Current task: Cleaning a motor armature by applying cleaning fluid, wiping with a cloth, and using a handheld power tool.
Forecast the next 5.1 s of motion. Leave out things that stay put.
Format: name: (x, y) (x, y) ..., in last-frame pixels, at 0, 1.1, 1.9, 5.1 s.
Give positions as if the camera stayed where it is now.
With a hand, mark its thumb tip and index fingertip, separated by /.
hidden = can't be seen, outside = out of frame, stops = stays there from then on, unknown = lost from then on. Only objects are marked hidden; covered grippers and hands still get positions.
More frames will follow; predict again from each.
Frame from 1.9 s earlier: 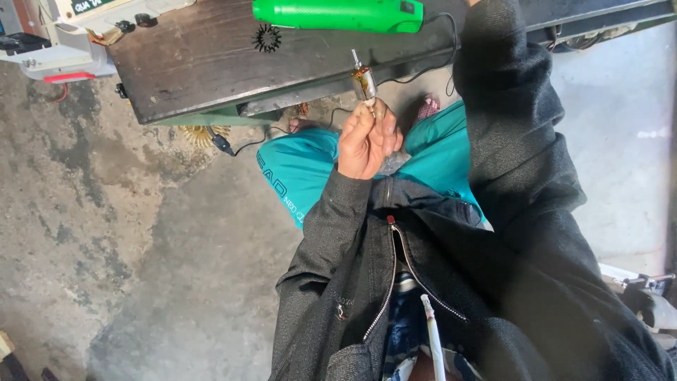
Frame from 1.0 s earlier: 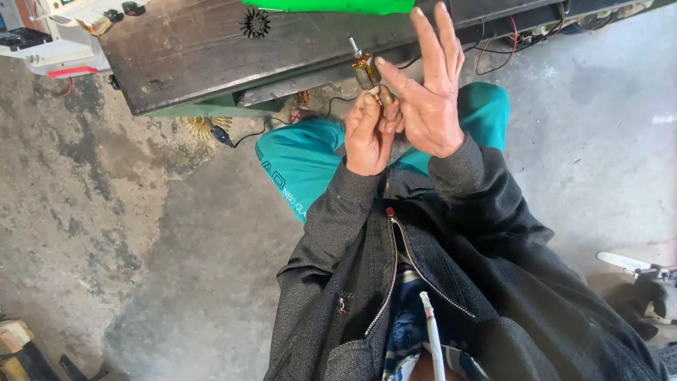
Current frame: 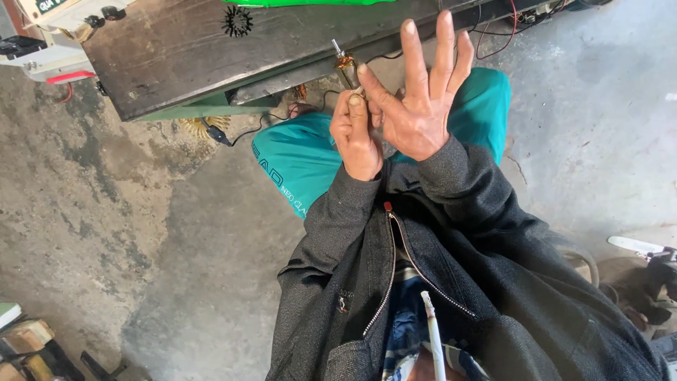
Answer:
motor armature with copper windings: (348, 73) (359, 82) (354, 83) (384, 100)
left hand: (356, 97)/(370, 117) (363, 107)/(378, 126) (360, 110)/(372, 125) (383, 125)/(398, 131)
right hand: (365, 79)/(356, 61) (358, 74)/(354, 68) (389, 81)/(367, 89) (666, 11)/(645, 37)

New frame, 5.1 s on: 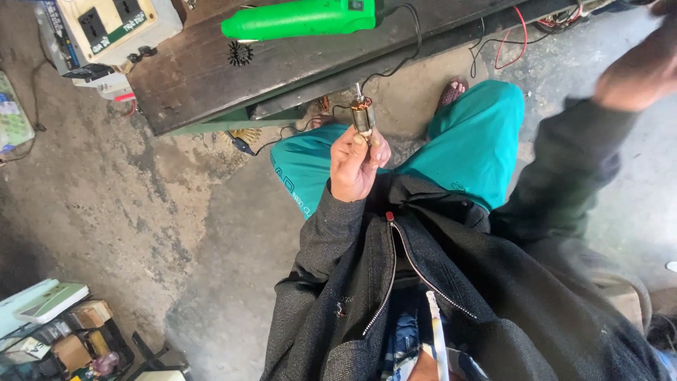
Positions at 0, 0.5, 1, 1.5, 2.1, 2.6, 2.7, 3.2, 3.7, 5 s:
motor armature with copper windings: (363, 115) (364, 118) (361, 118) (347, 122) (342, 117) (329, 119) (323, 120) (339, 118) (330, 119) (335, 125)
small white cloth: hidden (387, 102) (379, 111) (369, 121) (376, 123) (363, 140) (379, 128) (355, 132) (365, 142) (384, 164)
left hand: (361, 138)/(378, 144) (361, 138)/(381, 139) (353, 139)/(371, 146) (346, 142)/(364, 150) (344, 142)/(365, 142) (331, 141)/(349, 145) (326, 143)/(345, 148) (339, 142)/(354, 149) (331, 141)/(346, 152) (339, 146)/(336, 145)
right hand: (668, 15)/(647, 43) (403, 126)/(396, 104) (387, 135)/(379, 112) (374, 142)/(365, 128) (384, 143)/(376, 125) (373, 156)/(361, 140) (385, 146)/(373, 129) (363, 151)/(351, 133) (377, 152)/(363, 141) (379, 131)/(370, 125)

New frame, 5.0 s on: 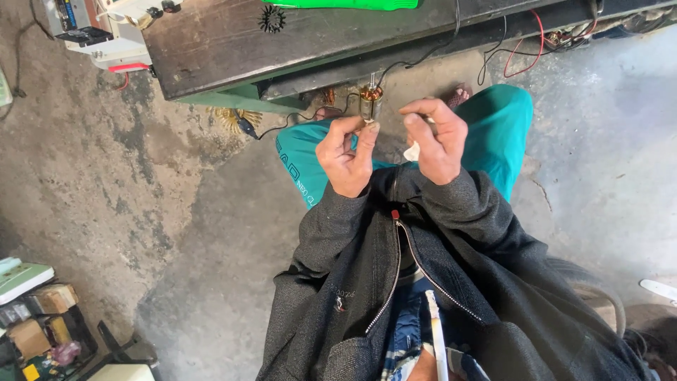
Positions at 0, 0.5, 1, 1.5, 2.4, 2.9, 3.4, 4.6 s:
motor armature with copper windings: (370, 103) (358, 106) (356, 107) (352, 105) (339, 105) (347, 102) (352, 117) (324, 108)
small white cloth: (414, 149) (469, 192) (463, 239) (456, 309) (528, 12) hidden hidden (412, 125)
white cigarette: (437, 333) (437, 333) (438, 327) (440, 319) outside hidden hidden outside
left hand: (371, 125)/(368, 124) (361, 122)/(355, 119) (355, 119)/(346, 116) (352, 118)/(346, 117) (342, 124)/(334, 127) (344, 120)/(339, 121) (350, 130)/(342, 128) (333, 131)/(338, 125)
right hand: (412, 114)/(404, 108) (470, 155)/(475, 160) unknown

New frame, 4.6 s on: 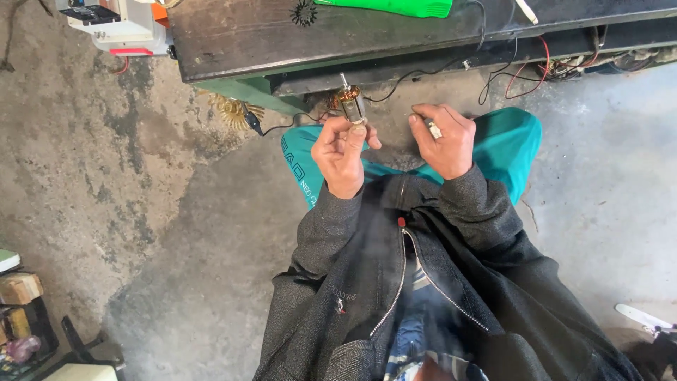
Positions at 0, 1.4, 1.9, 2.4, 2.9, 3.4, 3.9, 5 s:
motor armature with copper windings: (352, 104) (344, 109) (287, 92) (269, 80) (288, 96) (287, 98) (292, 116) (313, 124)
small white cloth: (434, 129) (475, 74) (450, 27) (454, 40) (440, 99) (467, 120) (480, 178) (525, 191)
green heat gun: (386, 5) (386, 5) (386, 5) (386, 13) (420, 35) (416, 50) (408, 128) (409, 149)
left hand: (359, 127)/(363, 122) (347, 128)/(360, 127) (293, 109)/(303, 115) (276, 98)/(285, 104) (293, 114)/(303, 110) (293, 116)/(300, 111) (296, 132)/(301, 126) (309, 136)/(305, 132)
right hand: (414, 112)/(413, 109) (451, 54)/(468, 35) (411, 19)/outside (418, 38)/(452, 2) (446, 67)/(458, 57) (478, 91)/(490, 81) (491, 150)/(504, 122) (475, 184)/(506, 171)

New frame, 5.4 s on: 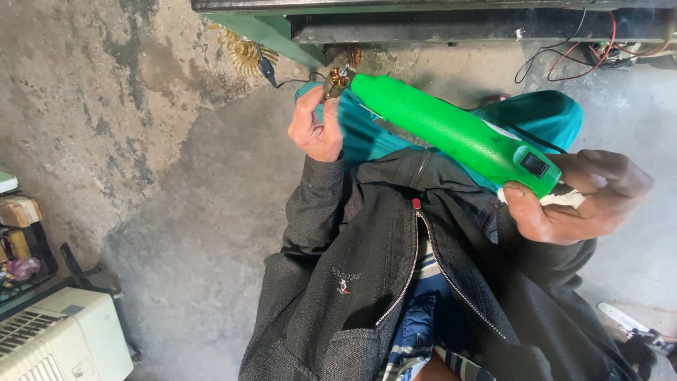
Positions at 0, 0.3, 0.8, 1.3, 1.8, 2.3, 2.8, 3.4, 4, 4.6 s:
motor armature with copper windings: (337, 81) (340, 82) (342, 82) (341, 83) (345, 84) (340, 86) (342, 90) (341, 95) (345, 92) (342, 87)
left hand: (332, 98)/(326, 90) (332, 98)/(326, 89) (335, 98)/(330, 89) (337, 99)/(331, 91) (339, 101)/(340, 91) (335, 102)/(340, 91) (334, 107)/(352, 101) (335, 109)/(348, 100) (340, 106)/(343, 97) (339, 103)/(336, 96)
right hand: (510, 180)/(546, 166) (503, 180)/(538, 158) (510, 181)/(542, 168) (511, 184)/(528, 179) (511, 182)/(547, 171) (516, 182)/(556, 168) (521, 178)/(556, 171) (521, 180)/(553, 177) (520, 181)/(550, 176) (515, 183)/(549, 169)

